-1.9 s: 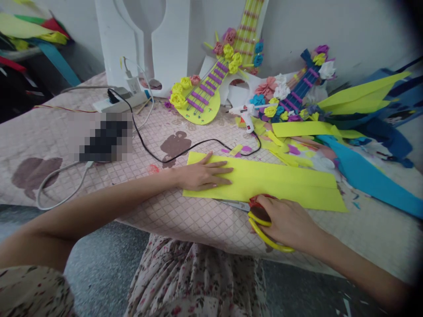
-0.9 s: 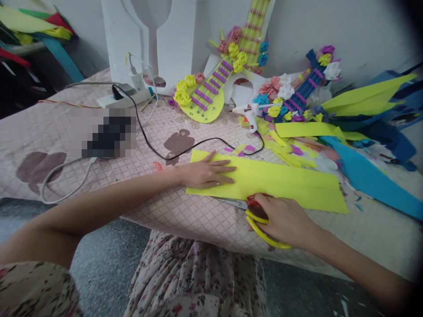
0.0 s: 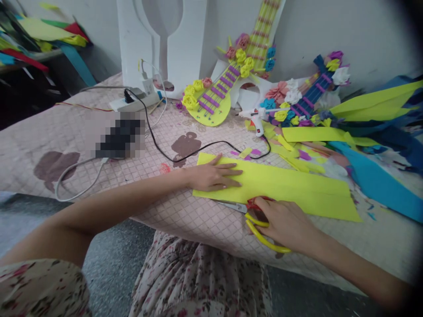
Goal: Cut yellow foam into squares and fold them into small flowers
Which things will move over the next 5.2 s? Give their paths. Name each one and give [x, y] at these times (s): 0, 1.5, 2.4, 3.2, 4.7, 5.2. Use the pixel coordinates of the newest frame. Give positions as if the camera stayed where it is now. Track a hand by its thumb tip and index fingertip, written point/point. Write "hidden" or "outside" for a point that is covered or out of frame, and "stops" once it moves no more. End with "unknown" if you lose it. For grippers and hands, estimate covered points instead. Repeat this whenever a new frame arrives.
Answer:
scissors with red and yellow handles: [252, 214] [238, 210] [233, 209] [243, 221] [342, 154] hidden
wide yellow foam sheet: [274, 182] [273, 182] [272, 182] [273, 183] [311, 168] [332, 150]
left hand: [227, 188]/[243, 188] [227, 189]/[242, 188] [227, 188]/[242, 187] [228, 184]/[244, 180] [235, 179]/[228, 179] [238, 168]/[232, 169]
right hand: [251, 220]/[255, 209] [238, 216]/[244, 204] [234, 216]/[239, 204] [246, 228]/[248, 217] [338, 164]/[328, 154] unknown

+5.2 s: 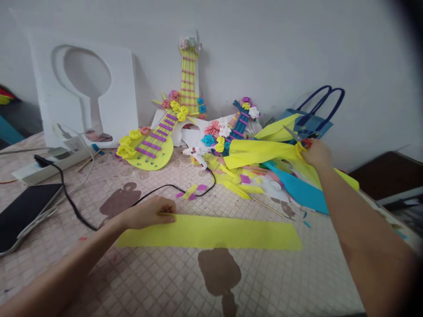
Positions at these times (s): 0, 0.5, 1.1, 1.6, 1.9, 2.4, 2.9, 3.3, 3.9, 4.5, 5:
scissors with red and yellow handles: hidden hidden [233, 198] [234, 200] [230, 211] stops
narrow yellow foam strip: [210, 233] [209, 230] [201, 231] [200, 235] [196, 234] [204, 219] [199, 223] [202, 226] [201, 229] [185, 235] [187, 232]
wide yellow foam sheet: [253, 179] [263, 162] stops
left hand: [175, 220]/[170, 222] [168, 204]/[165, 207] [161, 217]/[159, 217] [159, 219]/[156, 221] [161, 220]/[157, 221] [150, 205]/[153, 202] [140, 181]/[139, 183] [133, 180]/[133, 179] [179, 241]/[178, 259] [171, 205]/[169, 202] [174, 209]/[179, 205]

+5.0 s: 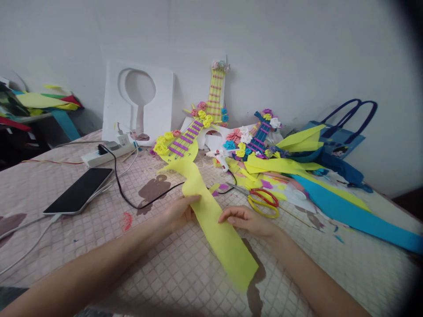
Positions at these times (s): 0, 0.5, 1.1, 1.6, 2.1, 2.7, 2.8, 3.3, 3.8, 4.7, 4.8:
narrow yellow foam strip: [213, 220] [205, 210] [206, 214] [209, 238] [214, 224] [212, 221] [209, 215] [195, 207] [198, 220] [206, 234] [207, 232]
left hand: [202, 198]/[206, 195] [196, 194]/[201, 189] [191, 184]/[198, 184] [189, 181]/[192, 179] [206, 193]/[209, 191] [206, 191]/[207, 191] [202, 186]/[204, 187] [183, 174]/[189, 173] [186, 179]/[193, 177] [196, 183]/[203, 186] [195, 182]/[202, 185]
right hand: [227, 221]/[220, 223] [227, 217]/[216, 199] [229, 240]/[216, 234] [242, 250]/[231, 257] [218, 213]/[212, 204] [214, 215]/[209, 210] [213, 221]/[206, 215] [216, 243]/[203, 243] [225, 266]/[215, 270] [212, 221]/[207, 220] [212, 223]/[207, 223]

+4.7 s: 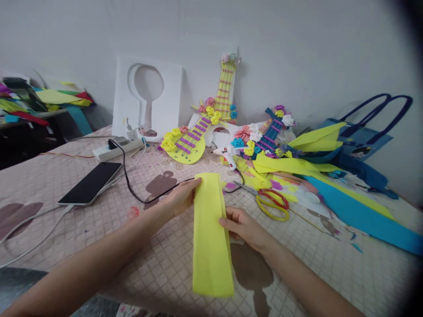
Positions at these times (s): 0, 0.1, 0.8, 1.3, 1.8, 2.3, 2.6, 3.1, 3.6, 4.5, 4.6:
narrow yellow foam strip: [211, 233] [213, 231] [217, 234] [220, 233] [222, 232] [224, 235] [222, 234] [221, 234] [221, 234] [218, 227] [218, 226]
left hand: [203, 181]/[210, 184] [202, 180]/[208, 183] [215, 197]/[217, 194] [222, 206]/[222, 206] [223, 208]/[220, 210] [222, 206]/[221, 208] [222, 203]/[216, 211] [220, 202]/[216, 208] [220, 206]/[215, 207] [216, 199]/[208, 202] [216, 198]/[208, 201]
right hand: [219, 221]/[213, 218] [218, 222]/[213, 222] [222, 210]/[216, 211] [226, 204]/[222, 203] [229, 202]/[225, 203] [229, 201]/[227, 206] [226, 204]/[222, 206] [225, 205]/[222, 207] [226, 205]/[225, 208] [224, 198]/[224, 202] [223, 197]/[224, 201]

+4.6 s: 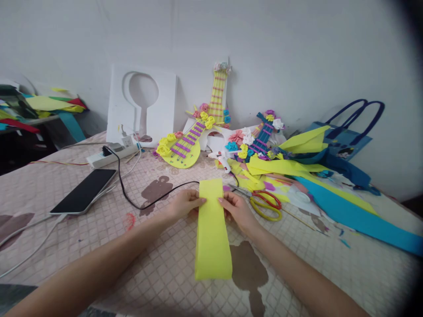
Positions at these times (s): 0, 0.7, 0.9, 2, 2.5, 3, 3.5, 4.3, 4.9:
left hand: [211, 201]/[204, 204] [212, 204]/[206, 204] [210, 201]/[205, 204] [210, 198]/[204, 204] [203, 190]/[201, 192] [205, 192]/[204, 194] [207, 192]/[207, 194] [212, 208]/[211, 198] [211, 202]/[212, 202]
right hand: [218, 200]/[219, 204] [220, 203]/[220, 205] [220, 203]/[220, 205] [222, 200]/[222, 205] [226, 197]/[227, 203] [227, 197]/[229, 188] [216, 209]/[220, 197] [219, 208]/[217, 199] [223, 205]/[219, 205]

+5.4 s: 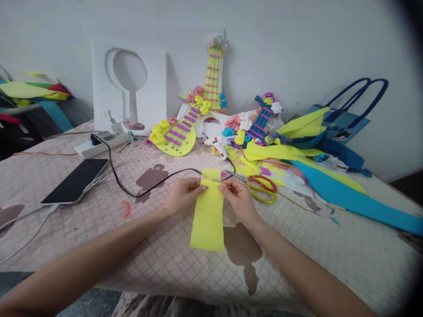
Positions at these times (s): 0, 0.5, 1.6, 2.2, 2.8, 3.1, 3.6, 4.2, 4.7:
narrow yellow foam strip: [208, 212] [209, 207] [210, 201] [210, 201] [210, 202] [217, 198] [210, 200] [210, 203] [207, 212]
left hand: [210, 188]/[208, 192] [211, 192]/[207, 195] [209, 191]/[207, 190] [210, 189]/[211, 192] [209, 187]/[209, 189] [209, 189]/[213, 190] [207, 186]/[207, 192] [211, 194]/[203, 172] [206, 187]/[207, 179]
right hand: [219, 188]/[219, 187] [218, 188]/[217, 190] [218, 190]/[219, 187] [224, 190]/[217, 189] [217, 192]/[218, 188] [219, 188]/[217, 186] [213, 194]/[211, 193] [222, 186]/[226, 170] [217, 192]/[216, 177]

